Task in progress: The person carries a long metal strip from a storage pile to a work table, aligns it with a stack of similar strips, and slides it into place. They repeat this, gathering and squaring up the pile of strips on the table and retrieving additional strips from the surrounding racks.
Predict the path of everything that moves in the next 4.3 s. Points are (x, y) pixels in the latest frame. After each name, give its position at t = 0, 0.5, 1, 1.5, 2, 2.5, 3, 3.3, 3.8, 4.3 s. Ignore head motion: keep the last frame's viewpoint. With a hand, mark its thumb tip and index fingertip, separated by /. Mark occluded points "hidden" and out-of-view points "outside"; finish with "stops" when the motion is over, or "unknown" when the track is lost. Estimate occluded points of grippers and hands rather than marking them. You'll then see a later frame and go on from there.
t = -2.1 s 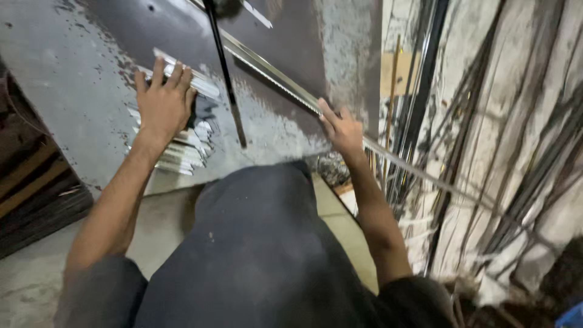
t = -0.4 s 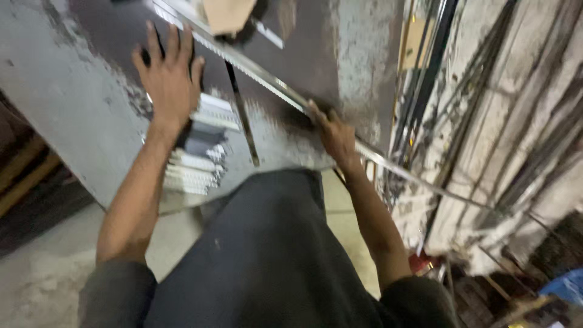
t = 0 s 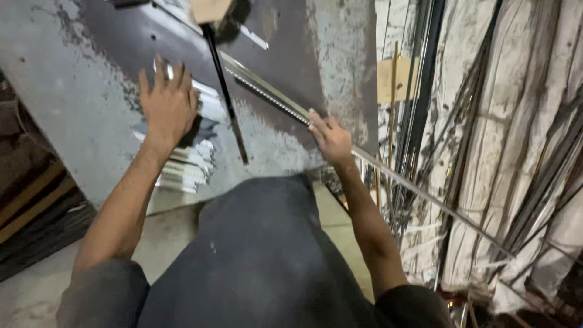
long silver moulding strip: (342, 141) (321, 147) (321, 134) (317, 140) (336, 138) (314, 137) (333, 126) (317, 137) (309, 123) (317, 123)
row of short black-backed strips: (200, 105) (197, 123) (197, 123) (197, 123) (197, 123) (197, 123) (197, 123) (201, 108) (204, 128) (199, 105)
left hand: (193, 87)/(184, 68) (196, 94)/(187, 73) (188, 59)/(182, 38) (199, 92)/(190, 69) (189, 60)/(187, 40) (200, 91)/(191, 67) (195, 60)/(190, 40) (203, 96)/(198, 81) (197, 69)/(192, 48) (202, 94)/(196, 78)
right hand: (310, 127)/(311, 110) (268, 115)/(262, 98) (310, 128)/(311, 115) (278, 119)/(278, 104) (311, 123)/(313, 109) (271, 113)/(271, 96) (319, 121)/(323, 106) (300, 133)/(300, 118) (293, 120)/(295, 105) (303, 124)/(303, 108)

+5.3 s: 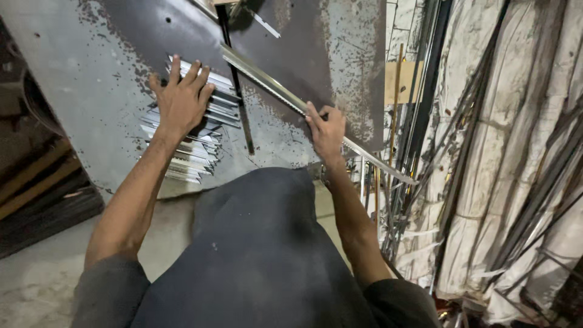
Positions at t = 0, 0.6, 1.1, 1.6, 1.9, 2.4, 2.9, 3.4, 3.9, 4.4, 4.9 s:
long silver moulding strip: (319, 121) (335, 139) (320, 117) (335, 138) (337, 119) (330, 123) (349, 108) (320, 109) (349, 118) (323, 111) (353, 124)
row of short black-backed strips: (202, 98) (206, 121) (207, 95) (211, 121) (205, 93) (212, 105) (208, 73) (215, 104) (207, 72) (212, 99) (207, 67)
left hand: (209, 88)/(204, 70) (203, 57)/(197, 39) (203, 69)/(199, 55) (204, 61)/(202, 43) (203, 48)/(197, 34) (212, 57)/(204, 35) (209, 26)/(205, 6) (211, 52)/(205, 27) (208, 25)/(202, 5) (212, 46)/(204, 22) (209, 25)/(204, 6)
right hand: (308, 120)/(309, 105) (300, 118)/(303, 103) (314, 120)/(316, 103) (321, 139)/(316, 117) (363, 149)/(361, 134) (329, 129)/(326, 112) (328, 101)/(330, 82) (288, 94)/(286, 74) (349, 127)/(349, 110) (313, 111)/(308, 92) (359, 137)/(359, 122)

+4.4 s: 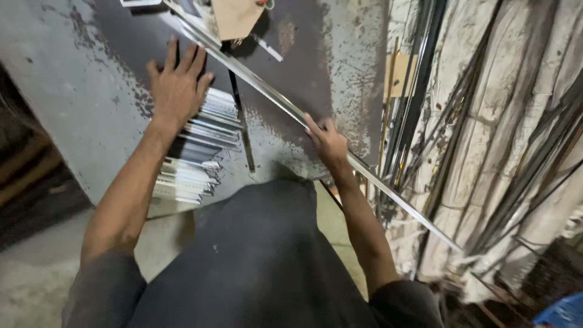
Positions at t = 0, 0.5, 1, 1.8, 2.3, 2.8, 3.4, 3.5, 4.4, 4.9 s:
long silver moulding strip: (319, 133) (347, 141) (304, 125) (325, 137) (305, 109) (318, 129) (327, 118) (330, 114) (311, 109) (278, 94)
row of short black-backed strips: (210, 126) (203, 97) (208, 128) (201, 110) (203, 116) (202, 108) (205, 103) (202, 95) (200, 110) (200, 110)
left hand: (208, 74)/(199, 50) (205, 55)/(199, 34) (203, 75)/(198, 51) (195, 68)/(191, 52) (199, 39)/(195, 21) (199, 69)/(195, 54) (199, 39)/(196, 18) (202, 54)/(198, 32) (196, 39)/(192, 19) (199, 67)/(196, 49)
right hand: (308, 132)/(304, 116) (352, 153)/(352, 139) (310, 136)/(306, 119) (324, 145)/(325, 129) (332, 139)/(335, 119) (321, 139)/(322, 124) (338, 139)/(345, 122) (343, 138)/(349, 124) (339, 142)/(347, 127) (312, 131)/(316, 114)

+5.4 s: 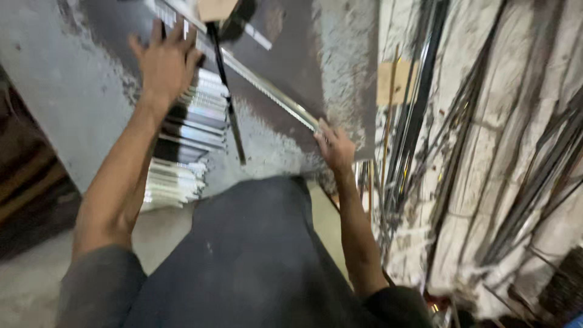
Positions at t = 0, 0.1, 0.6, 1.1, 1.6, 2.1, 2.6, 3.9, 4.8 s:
long silver moulding strip: (269, 89) (283, 93) (233, 61) (269, 61) (213, 49) (255, 41) (217, 44) hidden hidden
pile of short silver strips: (175, 182) (175, 182) (175, 182) (175, 182) (175, 182) (175, 182) (175, 182) (175, 182) (167, 144)
row of short black-backed strips: (193, 118) (192, 109) (198, 125) (190, 91) (198, 126) (189, 95) (188, 101) stops
left hand: (197, 53)/(192, 34) (200, 65)/(193, 46) (203, 64)/(195, 42) (197, 46)/(191, 27) (200, 61)/(192, 38) (196, 36)/(189, 17) (201, 58)/(193, 33) unknown
right hand: (317, 136)/(322, 121) (319, 135)/(325, 122) (280, 104)/(280, 87) (294, 95)/(298, 78) (239, 78)/(239, 60) (273, 58)/(274, 55) (234, 56)/(239, 46) (331, 132)/(328, 127) (338, 165)/(347, 159)

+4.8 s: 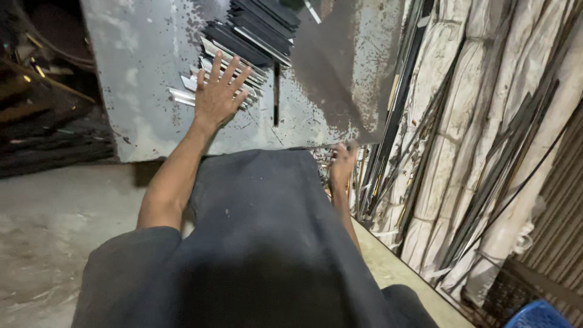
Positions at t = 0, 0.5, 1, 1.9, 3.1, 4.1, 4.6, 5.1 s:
pile of short silver strips: (219, 84) (233, 85) (231, 80) (204, 120) (194, 127) (194, 126) (196, 125) (198, 123)
left hand: (248, 90)/(250, 65) (208, 115)/(202, 92) (213, 122)/(209, 103) (220, 136)/(217, 127) (221, 137)/(218, 126) (222, 140)/(216, 118) (224, 141)/(217, 122) (231, 137)/(223, 109)
right hand: (346, 145)/(353, 141) (361, 144)/(364, 137) (297, 92)/(293, 85) (217, 130)/(214, 116) (232, 105)/(234, 83) (227, 122)/(219, 109) (232, 99)/(230, 82) (231, 101)/(235, 78)

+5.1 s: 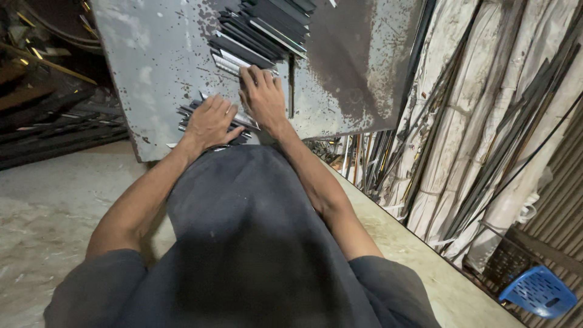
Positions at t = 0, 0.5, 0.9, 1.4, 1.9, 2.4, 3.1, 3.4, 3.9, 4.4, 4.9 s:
row of short black-backed strips: (264, 27) (264, 27) (264, 27) (264, 27) (269, 24) (272, 19) (272, 19) (272, 19) (271, 14) (273, 19) (277, 14)
left hand: (242, 129)/(233, 101) (242, 125)/(237, 98) (243, 124)/(233, 104) (242, 123)/(236, 94) (245, 119)/(237, 100) (244, 119)/(236, 98) (246, 111)/(237, 91) (246, 109)/(241, 82) (248, 110)/(242, 86) (248, 111)/(241, 84) (252, 108)/(238, 77)
right hand: (242, 94)/(245, 70) (244, 93)/(236, 77) (252, 78)/(246, 55) (239, 108)/(237, 94) (249, 73)/(249, 57) (242, 104)/(233, 87) (251, 87)/(240, 65) (256, 90)/(241, 71) (267, 57)/(266, 37) (254, 68)/(253, 48) (255, 84)/(246, 69)

